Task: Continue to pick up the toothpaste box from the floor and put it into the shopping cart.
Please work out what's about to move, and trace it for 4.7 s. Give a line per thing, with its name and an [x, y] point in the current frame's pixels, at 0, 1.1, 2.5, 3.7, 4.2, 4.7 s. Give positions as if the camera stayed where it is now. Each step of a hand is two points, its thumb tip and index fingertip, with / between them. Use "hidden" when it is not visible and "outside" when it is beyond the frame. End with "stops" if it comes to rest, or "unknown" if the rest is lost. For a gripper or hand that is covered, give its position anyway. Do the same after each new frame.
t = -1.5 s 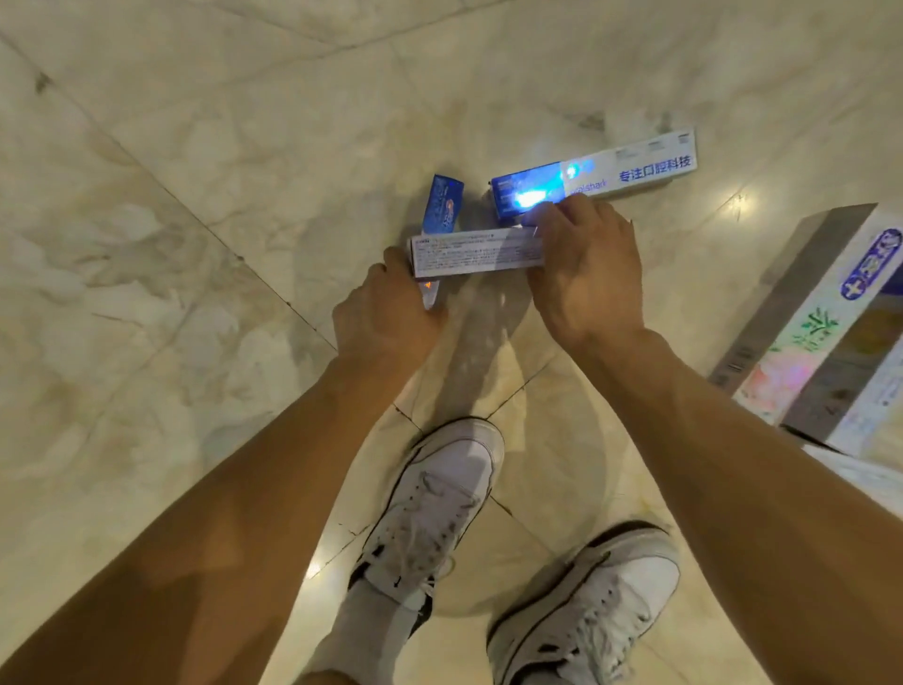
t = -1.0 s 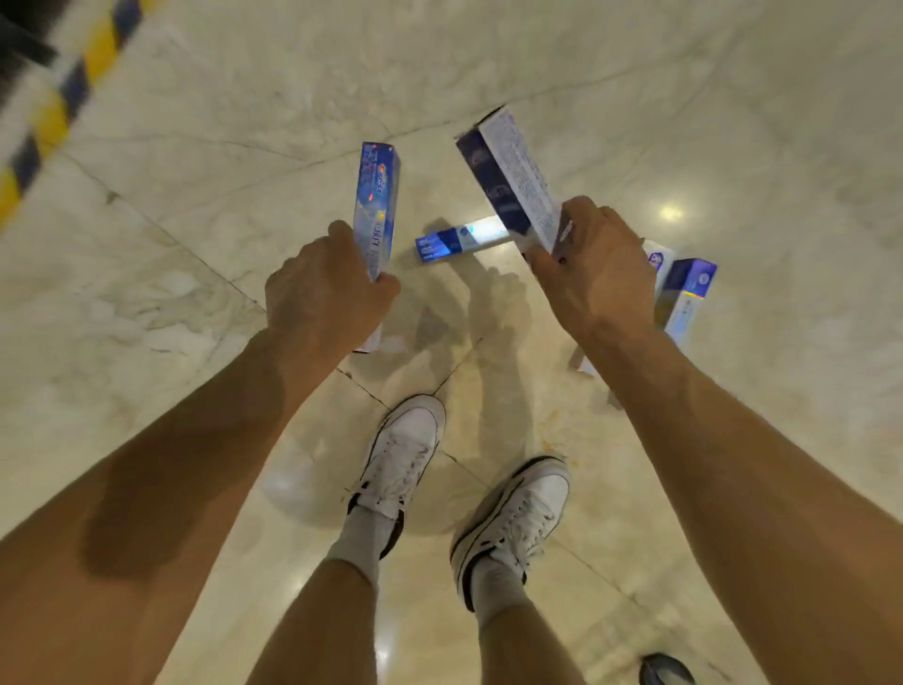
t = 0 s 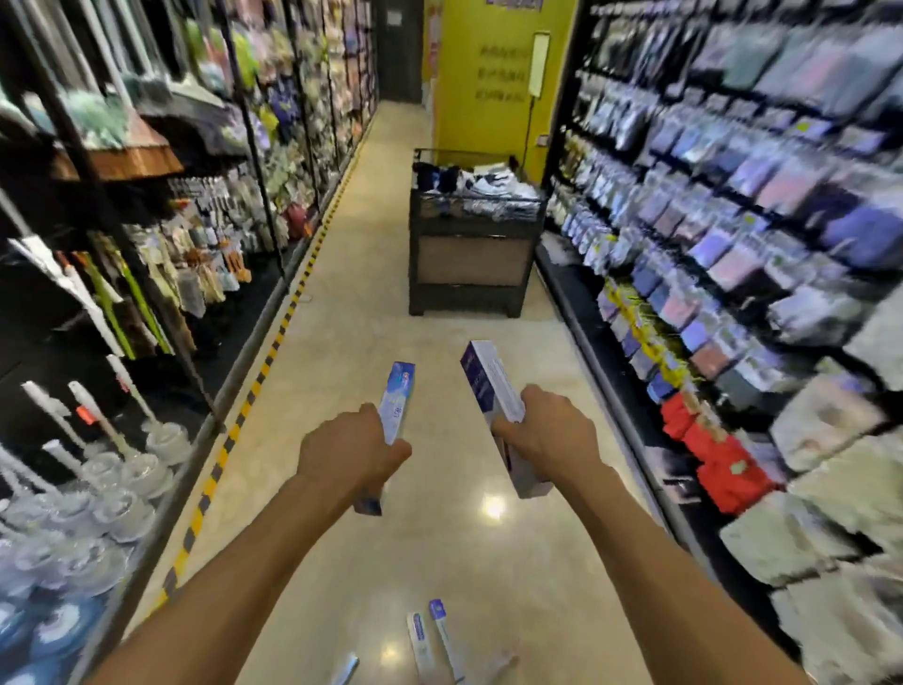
blue Crest toothpaste box: [388, 428] hidden outside hidden hidden hidden

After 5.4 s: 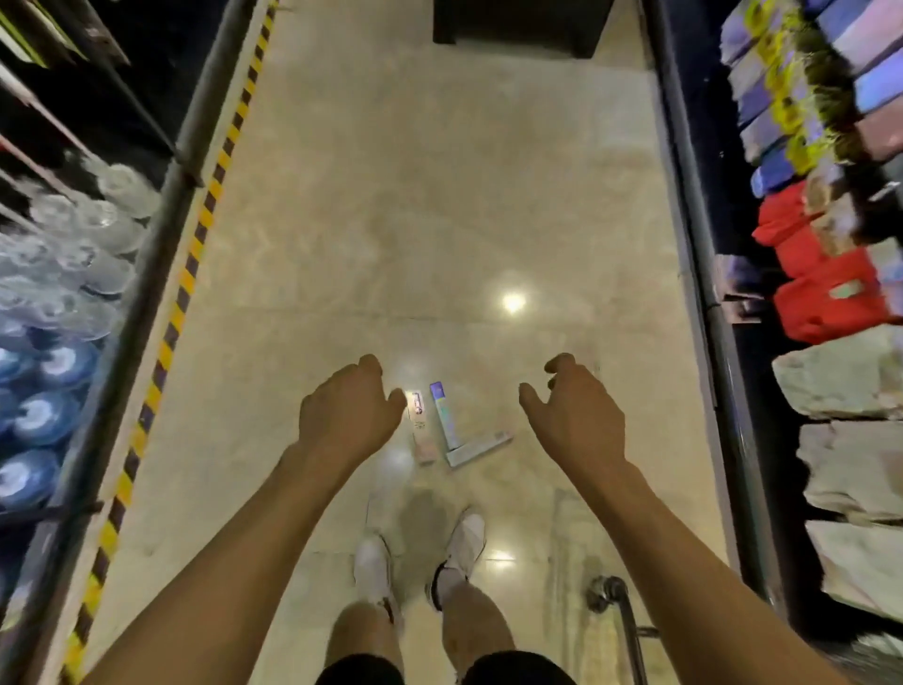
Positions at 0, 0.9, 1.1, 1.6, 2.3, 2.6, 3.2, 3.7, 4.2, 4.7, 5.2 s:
white toothpaste box with purple logo: [419, 427] [421, 422] [418, 421] [436, 395] [605, 251] outside hidden hidden hidden outside outside
pink and silver toothpaste box: [478, 449] [480, 442] [481, 443] [499, 414] [839, 267] outside hidden hidden hidden hidden outside
left hand: [398, 386]/[376, 373] [434, 429]/[408, 419] [433, 429]/[407, 413] [447, 405]/[426, 387] [665, 247]/[607, 178] outside unknown
right hand: [523, 383]/[548, 370] [475, 438]/[500, 449] [475, 438]/[500, 446] [493, 416]/[512, 413] [764, 239]/[814, 235] outside unknown

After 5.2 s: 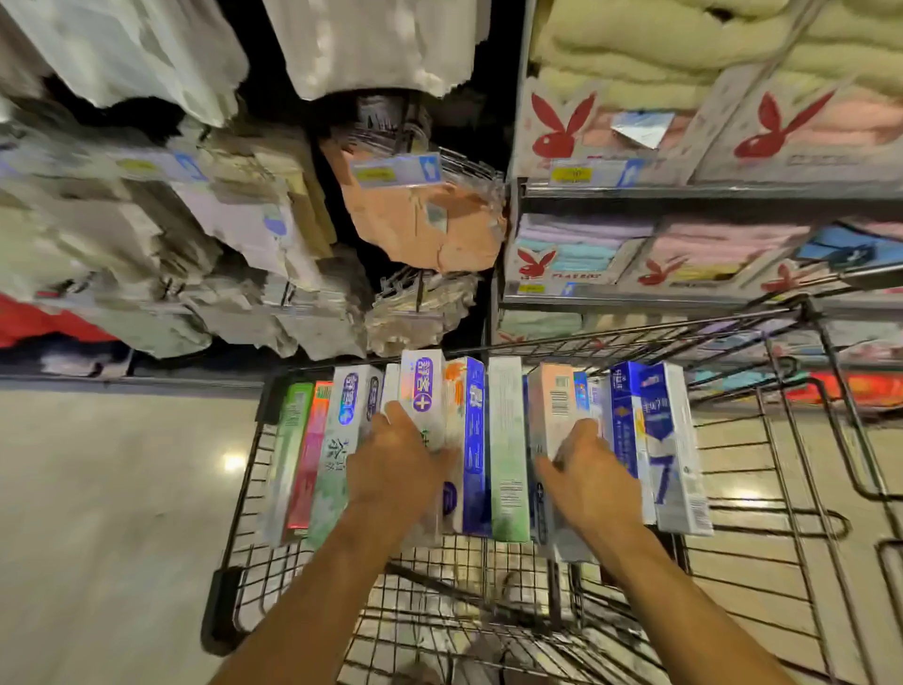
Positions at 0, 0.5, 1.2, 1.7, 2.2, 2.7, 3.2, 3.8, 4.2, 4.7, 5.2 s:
pink and silver toothpaste box: [559, 458] [548, 443] stops
left hand: [448, 444]/[402, 420] [430, 433]/[381, 387] unknown
right hand: [538, 452]/[574, 446] [550, 411]/[577, 405] unknown

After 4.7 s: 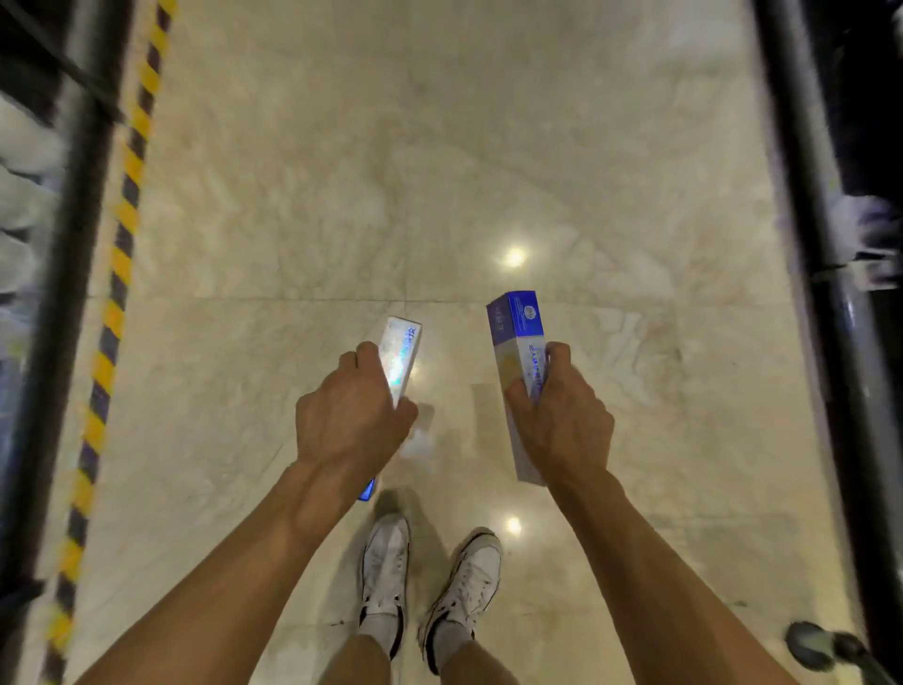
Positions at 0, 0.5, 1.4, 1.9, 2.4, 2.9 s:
white and blue toothpaste box with blue lettering: [387, 400] hidden hidden hidden hidden outside

